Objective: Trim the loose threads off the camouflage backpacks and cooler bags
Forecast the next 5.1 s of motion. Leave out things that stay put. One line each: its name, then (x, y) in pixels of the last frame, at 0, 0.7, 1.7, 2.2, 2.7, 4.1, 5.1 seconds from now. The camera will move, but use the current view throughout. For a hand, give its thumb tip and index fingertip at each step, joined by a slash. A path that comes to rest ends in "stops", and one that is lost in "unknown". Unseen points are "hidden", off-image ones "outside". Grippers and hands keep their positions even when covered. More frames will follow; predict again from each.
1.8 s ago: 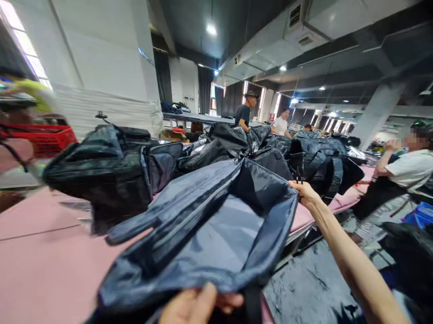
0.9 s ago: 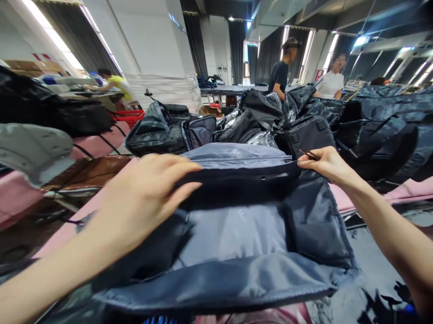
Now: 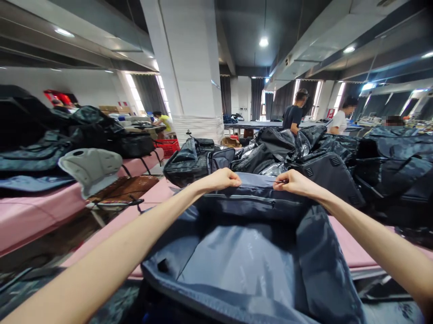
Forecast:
black bag with gray lining: (244, 252) (245, 257) (249, 267) (247, 265) (245, 259) (248, 266) (265, 269)
black thread snips: (280, 183) (261, 186) (254, 184) (253, 184) (260, 187) (275, 190) (299, 191)
left hand: (241, 185)/(238, 189) (239, 186)/(236, 190) (243, 191)/(241, 191) (243, 192)/(241, 191) (243, 189)/(242, 189) (258, 198)/(257, 200) (273, 236)/(270, 237)
right hand: (273, 188)/(274, 188) (268, 184)/(268, 185) (262, 184)/(261, 185) (259, 185)/(258, 184) (273, 184)/(271, 187) (282, 190)/(281, 189) (291, 195)/(296, 199)

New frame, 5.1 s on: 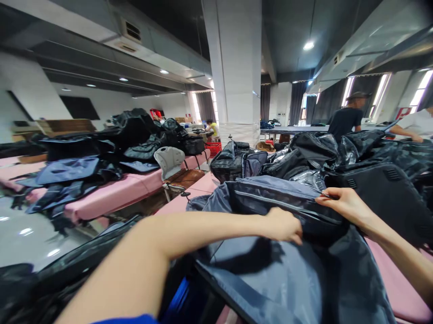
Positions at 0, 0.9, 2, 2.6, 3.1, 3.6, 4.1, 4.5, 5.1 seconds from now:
black bag with gray lining: (281, 261) (275, 261) (272, 244) (271, 246) (270, 248) (260, 248) (263, 250) (259, 249) (258, 252)
black thread snips: (325, 196) (323, 206) hidden hidden (313, 206) (286, 209) (286, 209) (276, 204) (274, 209)
left hand: (292, 234)/(289, 235) (201, 240)/(198, 246) (270, 208)/(276, 214) unknown
right hand: (316, 199)/(321, 205) (313, 211)/(315, 208) (295, 226)/(290, 225) unknown

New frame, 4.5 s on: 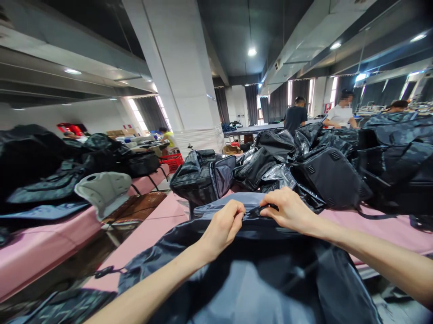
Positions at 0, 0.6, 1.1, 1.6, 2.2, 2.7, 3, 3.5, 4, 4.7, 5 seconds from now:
black thread snips: (257, 211) (256, 216) (255, 210) (249, 205) (246, 205) (259, 200) (259, 208) (263, 210) (285, 216) stops
left hand: (241, 213)/(245, 217) (227, 219)/(230, 220) (229, 215)/(232, 211) (228, 206)/(231, 211) (229, 205)/(231, 211) (243, 215)/(246, 213) (243, 211)/(245, 217) (247, 208)/(248, 215) (251, 214)/(250, 219) (245, 215)/(246, 217) (194, 225)/(198, 218)
right hand: (263, 211)/(262, 209) (262, 213)/(262, 214) (258, 208)/(260, 209) (256, 202)/(255, 202) (252, 204)/(251, 203) (266, 199)/(265, 199) (266, 207)/(266, 206) (272, 205)/(272, 206) (292, 209)/(292, 213) stops

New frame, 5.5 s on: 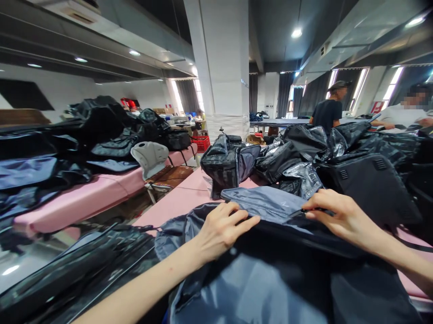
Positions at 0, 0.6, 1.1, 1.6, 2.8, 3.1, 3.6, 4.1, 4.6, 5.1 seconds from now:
black bag with gray lining: (277, 268) (270, 262) (270, 262) (268, 262) (280, 262) (285, 273) (282, 269) stops
black thread snips: (299, 214) (275, 211) (274, 210) (274, 213) hidden hidden (317, 231) (308, 237) (302, 234) (301, 238)
left hand: (243, 223)/(257, 217) (245, 223)/(257, 216) (245, 225)/(257, 216) (244, 224)/(257, 216) (250, 221)/(254, 222) (273, 240)/(269, 243) (274, 230)/(277, 246) stops
right hand: (309, 213)/(307, 214) (282, 208)/(281, 208) (282, 207)/(281, 207) (281, 207)/(282, 211) (315, 253)/(311, 255) (316, 259)/(315, 258) (313, 241)/(309, 228) (322, 236)/(320, 236) (317, 235)/(316, 236) (313, 235)/(315, 244)

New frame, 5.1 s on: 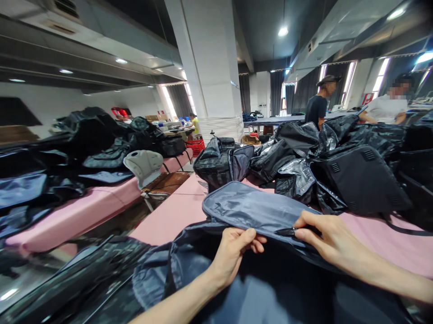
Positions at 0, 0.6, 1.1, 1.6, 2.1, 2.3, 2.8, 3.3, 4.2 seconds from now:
black bag with gray lining: (267, 265) (268, 269) (261, 267) (260, 266) (260, 266) (259, 265) (261, 266) (261, 268) (279, 316)
black thread snips: (287, 232) (273, 221) (269, 221) (268, 221) (266, 222) (267, 223) (268, 219) (272, 223) (290, 260)
left hand: (260, 230)/(263, 243) (260, 231)/(265, 244) (258, 232)/(264, 246) (258, 231)/(263, 247) (258, 232)/(264, 246) (258, 233)/(264, 248) (258, 233)/(264, 247) (258, 232)/(263, 248) (255, 298)/(246, 311)
right hand: (297, 228)/(300, 237) (286, 221)/(286, 221) (279, 218)/(280, 219) (277, 220)/(277, 220) (276, 220)/(277, 220) (276, 221)/(278, 222) (269, 221)/(271, 218) (280, 221)/(281, 222) (300, 261)/(298, 257)

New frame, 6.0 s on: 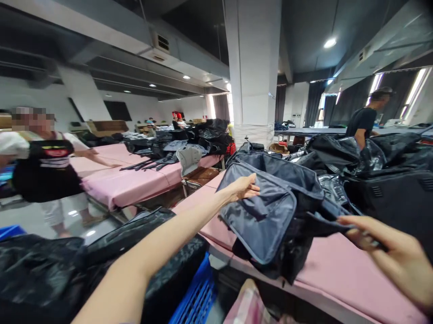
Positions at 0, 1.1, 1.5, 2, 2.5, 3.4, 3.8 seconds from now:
black thread snips: (371, 239) (278, 213) (306, 195) (275, 195) (276, 189) (271, 186) (276, 181)
left hand: (254, 177)/(254, 186) (260, 192)/(259, 190) (260, 185)/(259, 190) (258, 187)/(258, 192) (257, 193)/(259, 196) (255, 194)/(258, 197) (258, 189)/(261, 190)
right hand: (350, 244)/(333, 227) (296, 211)/(277, 202) (296, 198)/(296, 186) (283, 195)/(282, 193) (282, 189)/(281, 188) (275, 185)/(275, 185) (279, 181)/(279, 179)

